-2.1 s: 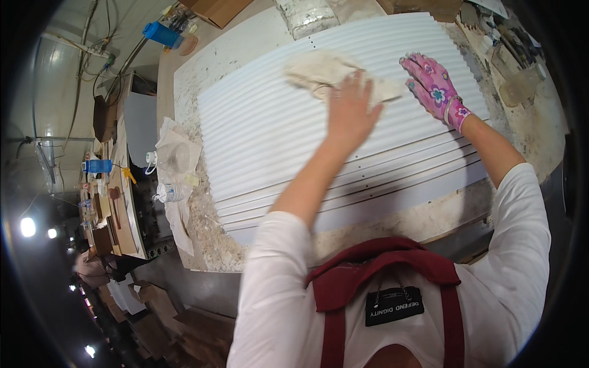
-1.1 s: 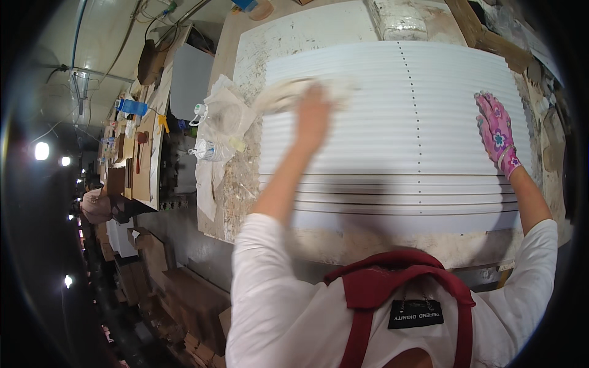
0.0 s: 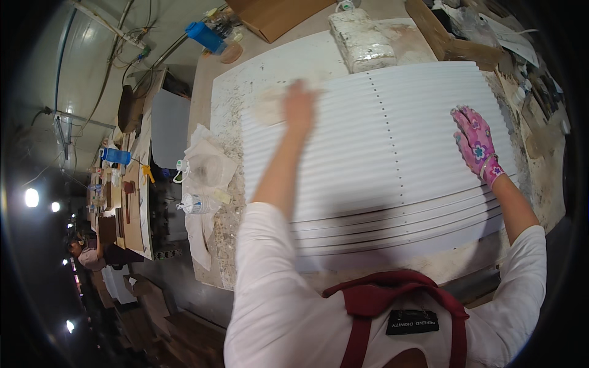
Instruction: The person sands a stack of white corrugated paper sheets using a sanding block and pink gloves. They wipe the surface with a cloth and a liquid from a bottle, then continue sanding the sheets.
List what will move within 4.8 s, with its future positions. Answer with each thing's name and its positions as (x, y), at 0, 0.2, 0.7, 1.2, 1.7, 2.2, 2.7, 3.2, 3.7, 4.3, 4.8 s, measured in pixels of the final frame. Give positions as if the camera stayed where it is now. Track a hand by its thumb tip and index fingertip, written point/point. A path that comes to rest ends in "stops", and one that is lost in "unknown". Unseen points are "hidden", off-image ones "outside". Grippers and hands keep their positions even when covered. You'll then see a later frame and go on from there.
cream cloth rag: (283, 99) (346, 82) (361, 152) (385, 199) (482, 257) (456, 256) stops
gray sanding block: hidden hidden hidden (515, 125) (496, 114) (521, 114) (498, 127) (505, 125) (503, 126) (513, 119) (512, 123)
left hand: (321, 94)/(313, 86) (356, 90)/(349, 76) (350, 156)/(347, 134) (374, 193)/(371, 173) (477, 266)/(483, 250) (436, 242)/(449, 217) (345, 171)/(333, 149) (350, 170)/(337, 147) (349, 169)/(337, 146) unknown
right hand: (465, 135)/(459, 113) (469, 136)/(463, 115) (463, 136)/(460, 116) (464, 127)/(463, 105) (493, 125)/(493, 104) (520, 130)/(518, 102) (496, 138)/(486, 127) (504, 136)/(493, 122) (507, 138)/(501, 119) (519, 136)/(511, 119) (514, 136)/(508, 121)

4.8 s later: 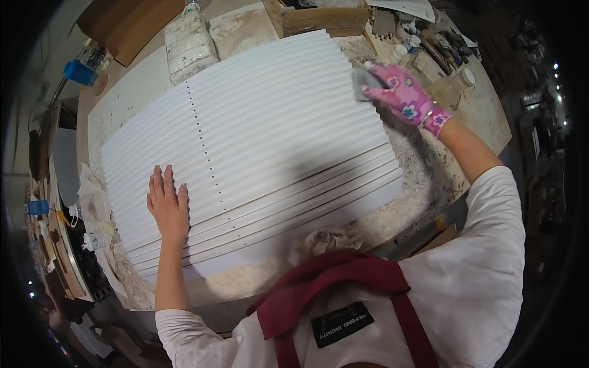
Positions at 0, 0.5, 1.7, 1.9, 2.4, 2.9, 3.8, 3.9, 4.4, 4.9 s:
gray sanding block: (368, 84) (387, 82) (394, 65) (319, 99) (247, 127) (204, 147) (162, 172) (183, 161) (163, 171) (118, 201)
left hand: (182, 188)/(168, 168) (182, 188)/(168, 168) (148, 193)/(136, 176) (140, 193)/(128, 181) (144, 189)/(130, 178) (145, 188)/(131, 178) (129, 215)/(125, 211) (129, 217)/(125, 211) (129, 216)/(129, 207) (127, 223)/(127, 209)
right hand: (378, 98)/(364, 83) (399, 97)/(380, 88) (397, 84)/(382, 68) (331, 111)/(311, 107) (275, 135)/(255, 133) (233, 151)/(215, 149) (193, 169)/(174, 170) (211, 160)/(189, 161) (184, 167)/(168, 162) (141, 197)/(132, 196)

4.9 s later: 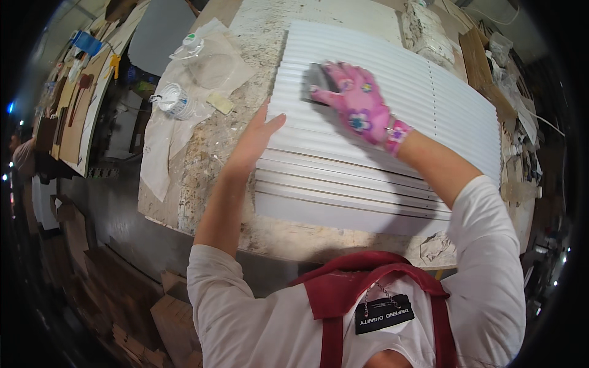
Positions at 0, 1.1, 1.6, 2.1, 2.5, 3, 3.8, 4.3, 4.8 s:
gray sanding block: (319, 84) (312, 86) (415, 106) (327, 80) (398, 100) (413, 106) (415, 115) (380, 86) (394, 96)
left hand: (284, 114)/(268, 100) (270, 118)/(260, 105) (283, 113)/(266, 94) (286, 113)/(270, 94) (286, 114)/(272, 94) (269, 115)/(254, 97) (274, 115)/(254, 98) (277, 112)/(257, 98) unknown
right hand: (338, 104)/(320, 93) (319, 105)/(324, 75) (419, 120)/(411, 108) (327, 101)/(316, 81) (391, 118)/(380, 102) (412, 125)/(419, 97) (416, 131)/(409, 113) (394, 109)/(377, 94) (399, 113)/(380, 103)

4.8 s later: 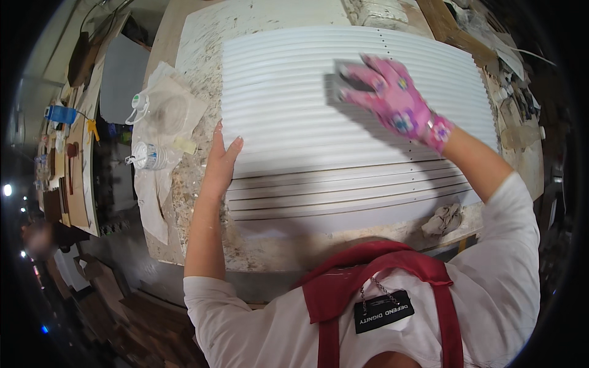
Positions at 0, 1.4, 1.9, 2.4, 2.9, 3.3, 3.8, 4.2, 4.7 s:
gray sanding block: (350, 82) (294, 57) (489, 110) (452, 94) (511, 104) (488, 86) (454, 67) (445, 58) (479, 71)
right hand: (361, 99)/(336, 94) (310, 81)/(289, 67) (491, 123)/(489, 107) (450, 109)/(444, 96) (500, 112)/(499, 101) (483, 101)/(481, 88) (459, 92)/(452, 74) (445, 84)/(440, 64) (478, 85)/(473, 68)

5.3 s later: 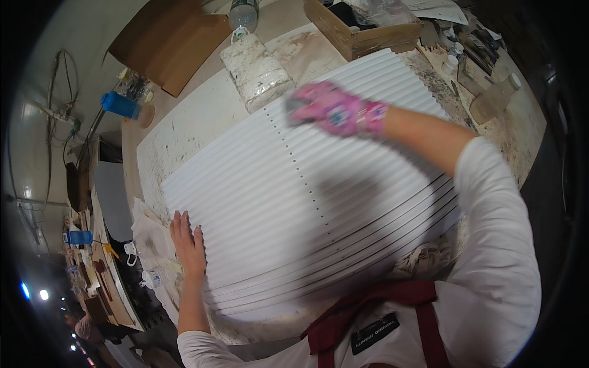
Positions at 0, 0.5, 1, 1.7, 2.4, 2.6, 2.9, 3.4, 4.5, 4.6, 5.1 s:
gray sanding block: (297, 109) (405, 64) (353, 96) (354, 150) (250, 135) (285, 191) (283, 127) (246, 152) (214, 167) (214, 165) (260, 132)
right hand: (318, 119)/(299, 118) (419, 80)/(403, 66) (351, 117)/(341, 112) (378, 148)/(362, 127) (271, 153)/(255, 134) (298, 192)/(274, 176) (310, 135)/(277, 124) (264, 164)/(242, 155) (223, 171)/(212, 167) (222, 173)/(212, 165) (277, 148)/(261, 131)

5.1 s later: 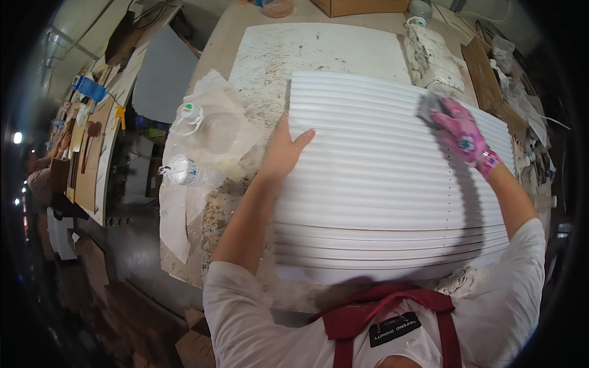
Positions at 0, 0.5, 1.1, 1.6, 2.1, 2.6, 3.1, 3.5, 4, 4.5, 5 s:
gray sanding block: (432, 109) (300, 86) (323, 84) (404, 121) (375, 126) (333, 115) (483, 126) (329, 81) (293, 79) (453, 93) (329, 73)
left hand: (314, 131)/(289, 112) (304, 132)/(283, 112) (300, 133)/(279, 115) (303, 141)/(284, 120) (305, 144)/(290, 120) (304, 143)/(290, 119) (300, 146)/(286, 122) (298, 145)/(284, 122) (300, 145)/(285, 121) (296, 148)/(284, 123) (291, 150)/(278, 127)
right hand: (438, 130)/(432, 108) (321, 105)/(309, 90) (336, 90)/(329, 84) (414, 139)/(406, 121) (384, 147)/(370, 127) (343, 134)/(333, 122) (485, 142)/(475, 124) (353, 96)/(338, 87) (317, 99)/(301, 85) (460, 116)/(447, 101) (344, 100)/(327, 82)

